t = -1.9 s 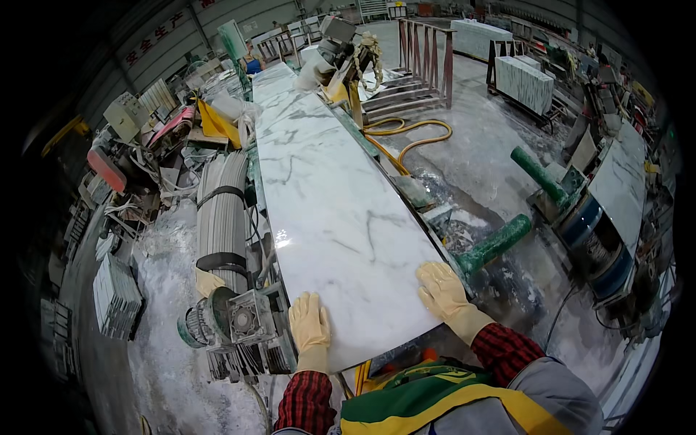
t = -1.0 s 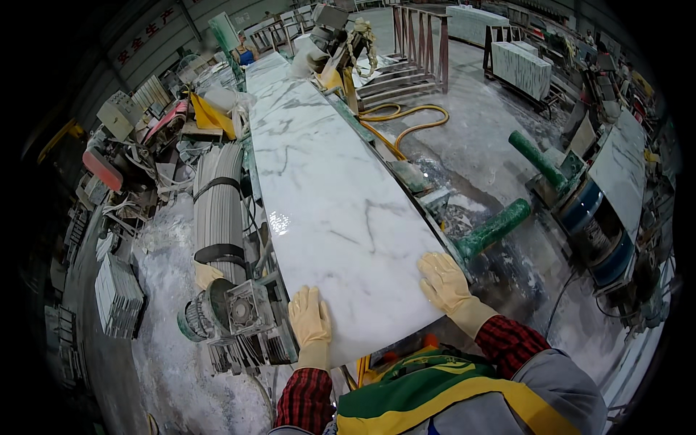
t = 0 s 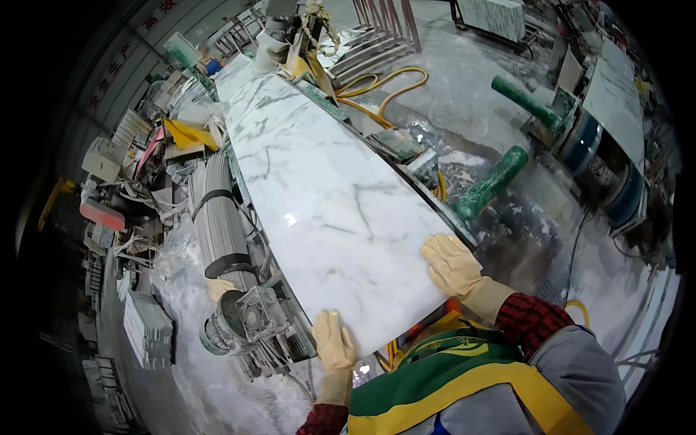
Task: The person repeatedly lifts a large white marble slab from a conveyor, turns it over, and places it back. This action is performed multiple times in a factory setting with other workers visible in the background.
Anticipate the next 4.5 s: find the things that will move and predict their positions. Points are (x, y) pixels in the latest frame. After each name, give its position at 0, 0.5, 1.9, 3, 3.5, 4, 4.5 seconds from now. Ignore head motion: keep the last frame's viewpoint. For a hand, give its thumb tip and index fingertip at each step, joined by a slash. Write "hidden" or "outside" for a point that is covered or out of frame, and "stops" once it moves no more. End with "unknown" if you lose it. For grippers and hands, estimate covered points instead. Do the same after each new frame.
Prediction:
white marble slab with thin forked veins: (357, 248) (362, 241) (416, 244) (597, 198) (604, 176) (610, 162) (612, 158)
left hand: (345, 329)/(334, 313) (317, 290)/(305, 274) (312, 236)/(307, 249) (550, 161)/(543, 173) (558, 142)/(548, 151) (568, 129)/(558, 136) (568, 128)/(555, 134)
right hand: (433, 269)/(427, 250) (435, 272)/(429, 253) (465, 287)/(463, 285) (620, 226)/(618, 232) (626, 234)/(618, 241) (617, 237)/(611, 245) (622, 228)/(618, 234)

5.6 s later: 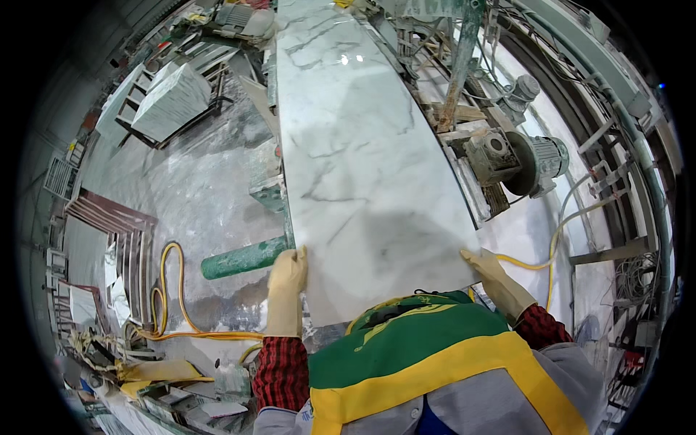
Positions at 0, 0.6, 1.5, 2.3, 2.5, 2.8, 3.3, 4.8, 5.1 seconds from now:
white marble slab with thin forked veins: (380, 225) (376, 191) (376, 191) (376, 191) (376, 191) (374, 184) (373, 184) (384, 179) (376, 182)
left hand: (302, 247)/(299, 255) (415, 224)/(419, 237) (414, 232)/(412, 250) (406, 211)/(406, 235) (402, 214)/(399, 235) (345, 241)/(333, 217) (342, 235)/(331, 209) (347, 274)/(367, 278) (342, 273)/(366, 281)
right hand: (461, 252)/(461, 252) (426, 151)/(404, 143) (350, 193)/(330, 171) (354, 187)/(347, 165) (359, 186)/(353, 163) (420, 213)/(420, 183) (409, 199)/(410, 170) (412, 258)/(406, 271) (415, 252)/(407, 268)

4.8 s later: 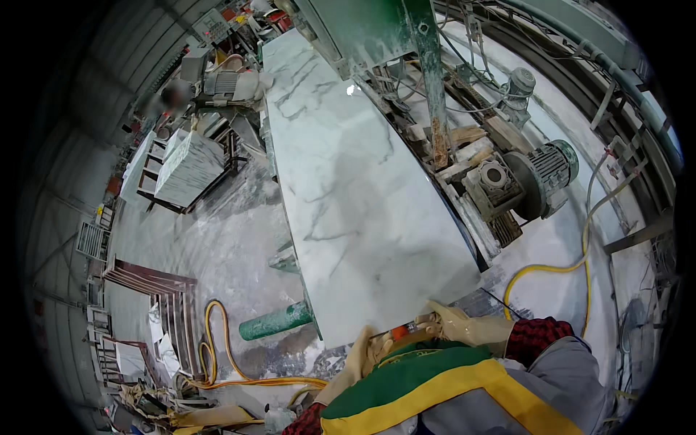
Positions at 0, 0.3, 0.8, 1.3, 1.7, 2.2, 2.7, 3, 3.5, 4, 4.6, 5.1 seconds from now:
white marble slab with thin forked veins: (377, 246) (375, 247) (372, 240) (355, 243) (355, 252) (336, 300) stops
left hand: (365, 329)/(385, 329) (363, 326)/(387, 331) (371, 323)/(387, 325) (364, 363)/(372, 361) (381, 390)/(386, 384) outside outside outside outside outside stops
right hand: (427, 304)/(422, 317) (431, 297)/(425, 313) (433, 291)/(427, 306) (398, 325)/(397, 324) (392, 303)/(380, 301) (476, 257)/(470, 254) outside outside outside outside outside outside

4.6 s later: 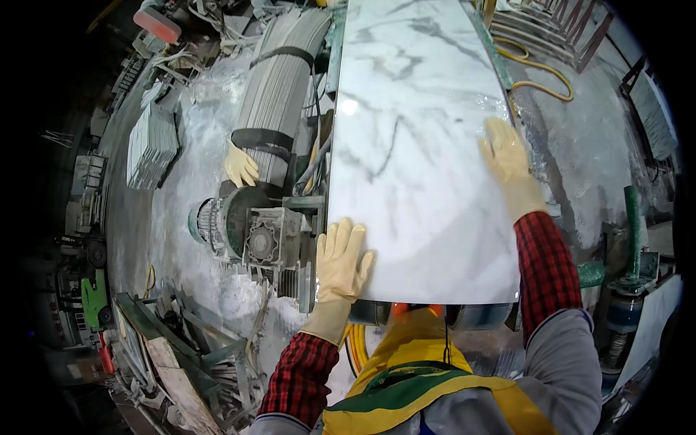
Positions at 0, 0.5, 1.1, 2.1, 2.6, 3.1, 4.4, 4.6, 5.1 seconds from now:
white marble slab with a dark curved vein: (422, 201) (427, 195) (428, 198) (417, 203) (416, 202) (415, 206) (417, 218) (417, 221) (419, 226)
left hand: (369, 255)/(359, 228) (372, 250)/(361, 224) (374, 244)/(366, 217) (369, 228)/(361, 203) (368, 230)/(360, 206) (368, 233)/(360, 208) (367, 243)/(359, 218) (368, 244)/(359, 220) (367, 249)/(359, 224)
right hand: (481, 141)/(487, 122) (490, 259)/(501, 234) (488, 286)/(501, 261) (484, 261)/(498, 238) (482, 264)/(496, 242) (483, 268)/(497, 247) (485, 281)/(496, 264) (487, 285)/(497, 268) (486, 302)/(495, 287)

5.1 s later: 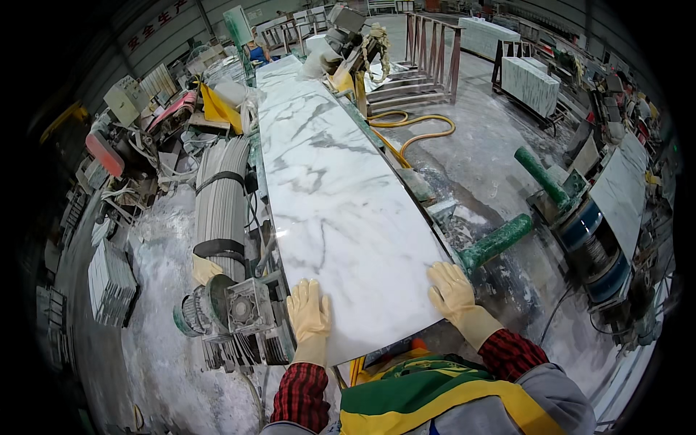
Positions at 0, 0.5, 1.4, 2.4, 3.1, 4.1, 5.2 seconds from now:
white marble slab with a dark curved vein: (356, 264) (358, 266) (362, 272) (382, 273) (375, 272) (580, 259) (589, 257)
left hand: (325, 298)/(312, 282) (326, 301)/(313, 285) (327, 308)/(315, 291) (322, 261)/(317, 242) (314, 230)/(295, 223) (520, 231)/(505, 246) (566, 217)/(555, 225)
right hand: (433, 289)/(433, 273) (444, 304)/(443, 289) (465, 335)/(464, 318) (429, 339)/(432, 339) (417, 335)/(409, 333) (616, 281)/(615, 287) (599, 319)/(591, 322)

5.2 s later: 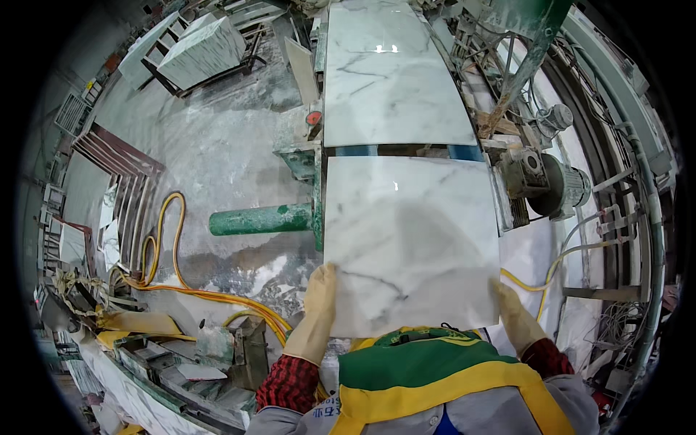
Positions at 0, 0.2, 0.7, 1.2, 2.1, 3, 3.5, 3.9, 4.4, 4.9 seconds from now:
white marble slab with a dark curved vein: (411, 237) (411, 230) (408, 220) (406, 217) (406, 213) (406, 195) (406, 196) (401, 199) (404, 195) (405, 187)
left hand: (329, 262)/(330, 269) (327, 256)/(328, 264) (326, 247)/(326, 253) (325, 240)/(323, 247) (326, 238)/(320, 245) (381, 194)/(370, 169) (380, 196)/(371, 168) (378, 193)/(368, 166) (381, 184)/(371, 158) (373, 287)/(374, 255)
right hand: (491, 275)/(484, 274) (484, 275)/(480, 273) (483, 262)/(483, 263) (481, 253)/(483, 259) (481, 252)/(479, 255) (432, 186)/(442, 157) (420, 141)/(429, 116) (414, 128)/(424, 106) (429, 215)/(437, 186) (416, 213)/(424, 185)

